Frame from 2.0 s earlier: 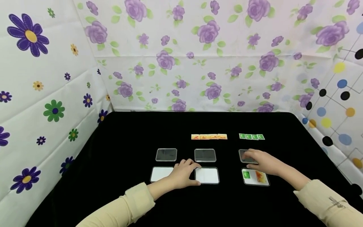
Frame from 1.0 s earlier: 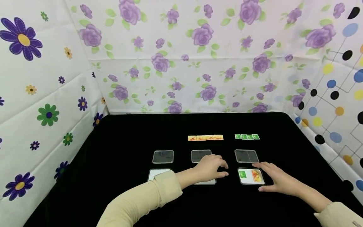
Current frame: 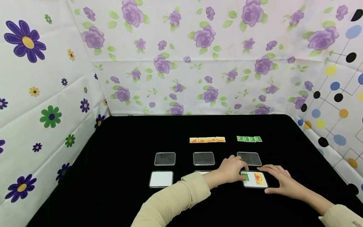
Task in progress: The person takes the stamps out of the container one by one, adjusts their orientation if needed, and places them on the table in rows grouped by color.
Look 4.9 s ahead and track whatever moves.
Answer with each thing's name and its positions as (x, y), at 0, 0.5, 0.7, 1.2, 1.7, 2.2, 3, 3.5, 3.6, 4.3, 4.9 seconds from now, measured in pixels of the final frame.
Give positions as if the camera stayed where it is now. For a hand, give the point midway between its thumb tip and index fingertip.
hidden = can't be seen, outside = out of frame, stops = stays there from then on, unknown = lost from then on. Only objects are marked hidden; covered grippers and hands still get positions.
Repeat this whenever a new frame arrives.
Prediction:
green stamp: (246, 177) (246, 177) (246, 177) (245, 177) (244, 174) (245, 173) (245, 171) (244, 170) (244, 169) (239, 156) (234, 143)
left hand: (243, 173) (243, 175) (243, 174) (242, 174) (242, 172) (241, 171) (240, 165) (238, 165) (238, 164) (234, 151) (230, 139)

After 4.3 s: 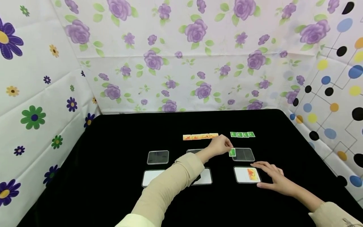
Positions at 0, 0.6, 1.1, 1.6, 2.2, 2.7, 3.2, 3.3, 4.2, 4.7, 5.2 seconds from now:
green stamp: (232, 152) (227, 139) (229, 135) stops
left hand: (228, 147) (223, 135) (225, 131) (219, 130) (223, 131) (223, 131) (225, 133) (226, 134) (234, 145) (244, 160) (248, 171)

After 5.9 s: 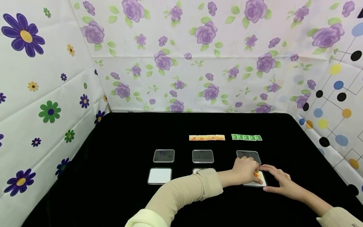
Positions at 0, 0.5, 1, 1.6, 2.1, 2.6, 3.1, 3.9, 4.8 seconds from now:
orange and yellow stamp: (258, 177) (258, 177) (258, 177) (255, 176) (253, 177) (252, 178) (249, 177) (229, 163) (202, 150)
left hand: (256, 176) (255, 176) (255, 175) (253, 171) (248, 170) (246, 171) (242, 171) (223, 159) (198, 148)

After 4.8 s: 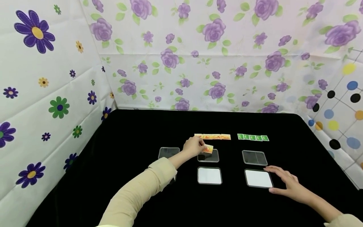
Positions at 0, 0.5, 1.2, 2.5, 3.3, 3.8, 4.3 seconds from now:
orange and yellow stamp: (208, 149) (193, 142) (188, 135) stops
left hand: (203, 147) (189, 139) (185, 134) (184, 135) (183, 131) (189, 136) (188, 134)

